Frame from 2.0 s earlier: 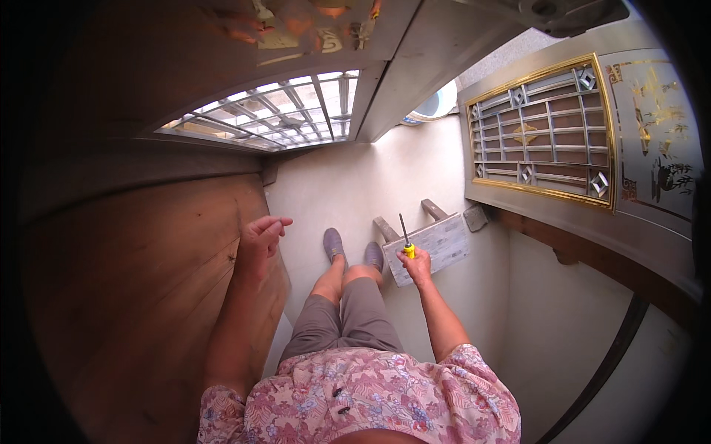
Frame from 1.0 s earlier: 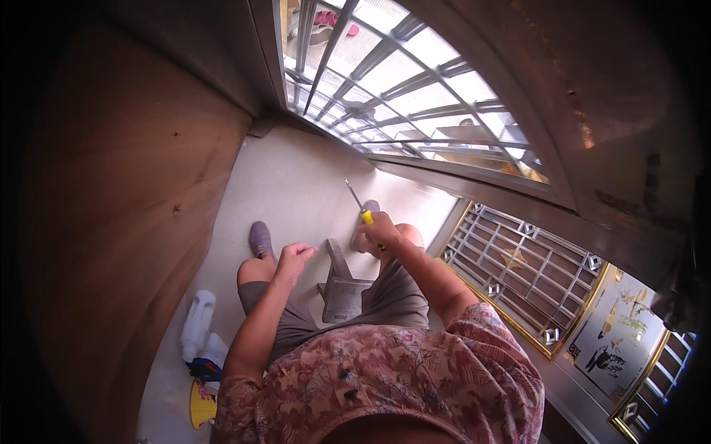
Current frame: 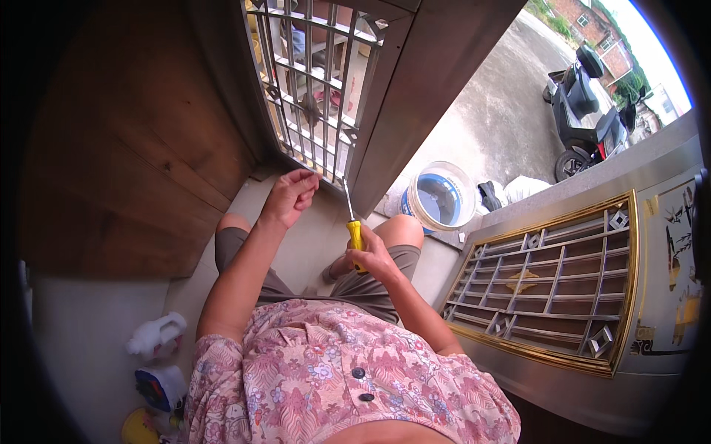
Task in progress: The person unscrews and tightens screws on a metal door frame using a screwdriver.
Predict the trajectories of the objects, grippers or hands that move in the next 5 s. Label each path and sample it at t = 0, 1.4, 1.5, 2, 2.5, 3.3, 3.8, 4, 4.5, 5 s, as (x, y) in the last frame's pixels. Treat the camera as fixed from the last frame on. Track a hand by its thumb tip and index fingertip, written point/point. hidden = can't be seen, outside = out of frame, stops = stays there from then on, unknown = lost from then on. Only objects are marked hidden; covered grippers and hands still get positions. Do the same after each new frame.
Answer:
yellow-handled screwdriver: (355, 233) (392, 153) (393, 153) (390, 143) (386, 135) (377, 132) (393, 157) (397, 178) (401, 189) (333, 211)
metal screwdriver shaft: (349, 200) (394, 94) (396, 94) (391, 85) (388, 79) (383, 73) (410, 85) (411, 112) (418, 121) (320, 152)
left hand: (312, 177)/(318, 176) (392, 56)/(404, 64) (392, 54)/(403, 63) (396, 53)/(406, 60) (400, 53)/(399, 58) (398, 55)/(408, 62) (399, 54)/(406, 63) (395, 52)/(407, 64) (369, 77)/(381, 83) (312, 145)/(341, 155)
right hand: (349, 250)/(350, 234) (379, 170)/(396, 137) (380, 171)/(397, 139) (374, 161)/(391, 133) (383, 148)/(384, 129) (380, 140)/(374, 121) (391, 171)/(397, 143) (395, 193)/(399, 165) (396, 205)/(402, 174) (342, 225)/(326, 205)

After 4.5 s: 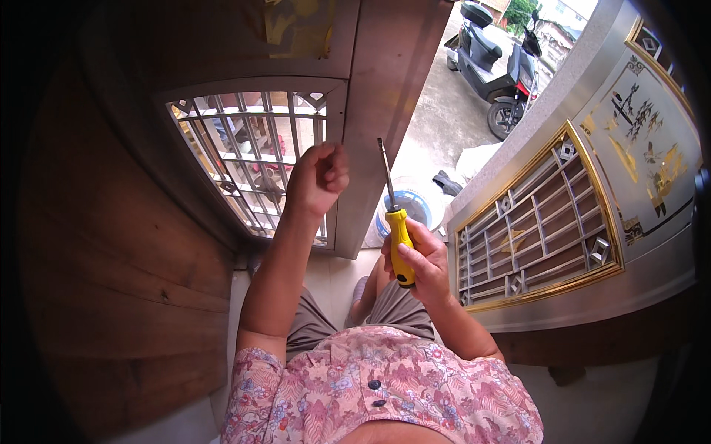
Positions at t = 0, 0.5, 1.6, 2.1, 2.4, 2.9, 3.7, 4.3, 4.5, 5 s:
yellow-handled screwdriver: (399, 232) (353, 273) (333, 283) (334, 275) (325, 301) (333, 361) (319, 328) (333, 315) (338, 308) (343, 267)
metal screwdriver shaft: (388, 172) (317, 230) (300, 237) (328, 234) (349, 265) (360, 350) (357, 275) (352, 273) (354, 261) (347, 216)
left hand: (326, 147)/(339, 149) (311, 228)/(335, 225) (273, 243)/(310, 241) (352, 303)/(335, 284) (327, 317)/(318, 305) (324, 372)/(308, 360) (325, 338)/(309, 331) (341, 328)/(323, 323) (347, 320)/(333, 316) (350, 285)/(347, 276)
right hand: (402, 246)/(392, 219) (367, 281)/(343, 270) (343, 291)/(323, 291) (334, 288)/(329, 276) (350, 301)/(347, 288) (373, 345)/(378, 332) (358, 269)/(351, 278) (342, 288)/(342, 293) (342, 280)/(344, 285) (343, 273)/(337, 267)

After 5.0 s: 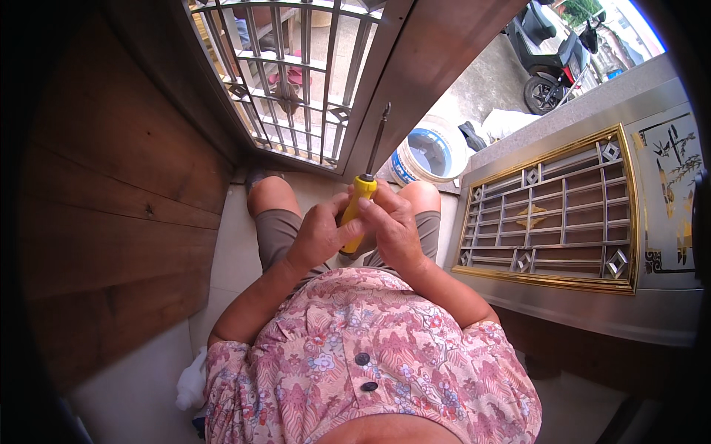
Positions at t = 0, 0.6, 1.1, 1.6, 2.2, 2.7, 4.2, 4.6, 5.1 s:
yellow-handled screwdriver: (361, 198) (376, 247) (368, 249) (368, 248) (369, 252) hidden (363, 217) (375, 137) (379, 124)
metal screwdriver shaft: (378, 139) (342, 213) (334, 217) (336, 216) (336, 219) hidden (362, 157) (394, 68) (395, 61)
small metal screw: hidden (306, 200) (303, 198) (308, 196) (314, 198) (313, 196) (363, 119) (398, 37) hidden
left hand: (365, 220)/(362, 208) (302, 203)/(312, 178) (295, 192)/(308, 181) (301, 194)/(308, 189) (302, 193)/(307, 191) (303, 188)/(311, 188) (357, 112)/(367, 115) (395, 36)/(401, 39) (388, 33)/(390, 34)
right hand: (361, 205)/(354, 196) (379, 254)/(378, 251) (370, 257)/(373, 256) stops

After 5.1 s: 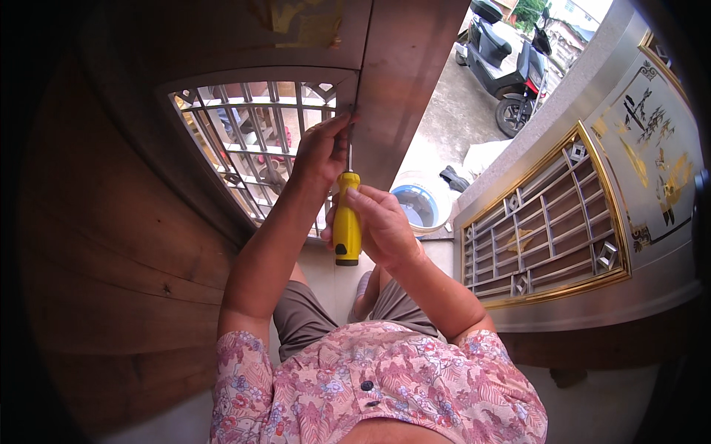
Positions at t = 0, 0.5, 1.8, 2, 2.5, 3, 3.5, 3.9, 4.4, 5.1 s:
left hand: (345, 117)/(348, 117) (341, 111)/(350, 114) (344, 129)/(351, 142) (348, 128)/(358, 141) (346, 126)/(354, 139) (345, 123)/(351, 144) (346, 127)/(357, 142) (342, 124)/(357, 141) (342, 127)/(362, 138) (343, 126)/(355, 140)
right hand: (355, 188)/(337, 198) (368, 174)/(337, 180) (349, 193)/(341, 198) (360, 187)/(339, 194) (352, 186)/(337, 196) (352, 193)/(343, 193) (354, 187)/(343, 196) (356, 183)/(334, 190) (362, 184)/(340, 187) (365, 188)/(338, 196)

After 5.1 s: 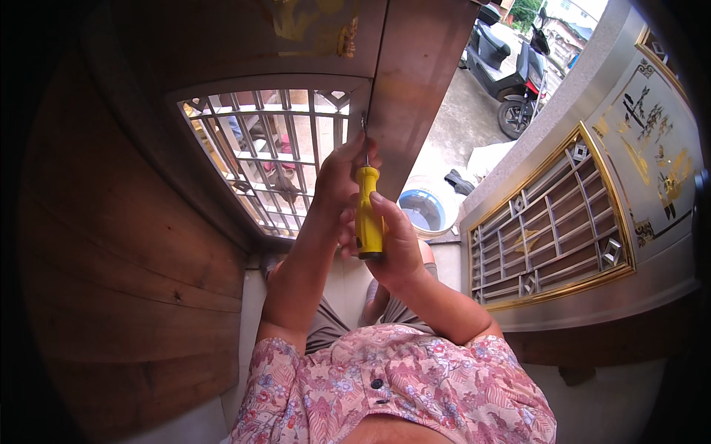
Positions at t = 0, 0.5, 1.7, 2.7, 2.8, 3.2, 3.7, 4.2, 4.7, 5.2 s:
yellow-handled screwdriver: (369, 203) (367, 201) (379, 194) (366, 199) (366, 201) (375, 199) (375, 197) (364, 199) (376, 191) (376, 176)
metal screwdriver shaft: (366, 142) (366, 141) (371, 136) (365, 136) (364, 139) (367, 136) (366, 134) (361, 135) (367, 129) (365, 120)
small metal screw: (363, 115) (365, 115) (368, 114) (362, 110) (360, 113) (363, 111) (363, 111) (361, 110) (367, 106) (362, 100)
left hand: (357, 133)/(368, 147) (355, 133)/(375, 148) (362, 133)/(373, 148) (206, 130)/(195, 122) (205, 134)/(200, 128) (198, 132)/(194, 128) (199, 130)/(197, 135) stops
right hand: (381, 193)/(354, 201) (378, 199)/(354, 199) (396, 190)/(361, 191) (382, 199)/(348, 196) (382, 197)/(353, 190) (384, 188)/(366, 195) (385, 179)/(366, 183) (374, 169)/(350, 177) (380, 161)/(355, 168) (377, 146)/(354, 154)

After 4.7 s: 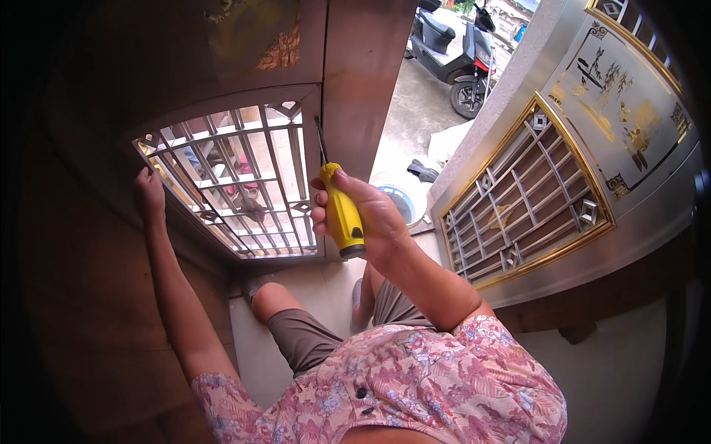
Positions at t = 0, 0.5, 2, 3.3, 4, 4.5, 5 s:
yellow-handled screwdriver: (341, 202) (338, 186) (340, 166) (359, 154) (360, 149) (354, 150) (359, 155)
metal screwdriver shaft: (321, 141) (318, 132) (316, 120) (324, 117) (322, 114) stops
small metal screw: (317, 118) (311, 112) (308, 105) stops
right hand: (340, 171)/(316, 183) (334, 156)/(312, 169) (323, 131)/(322, 148) (341, 119)/(338, 121) (342, 114)/(333, 123) (320, 115)/(326, 126) (327, 115)/(326, 125)

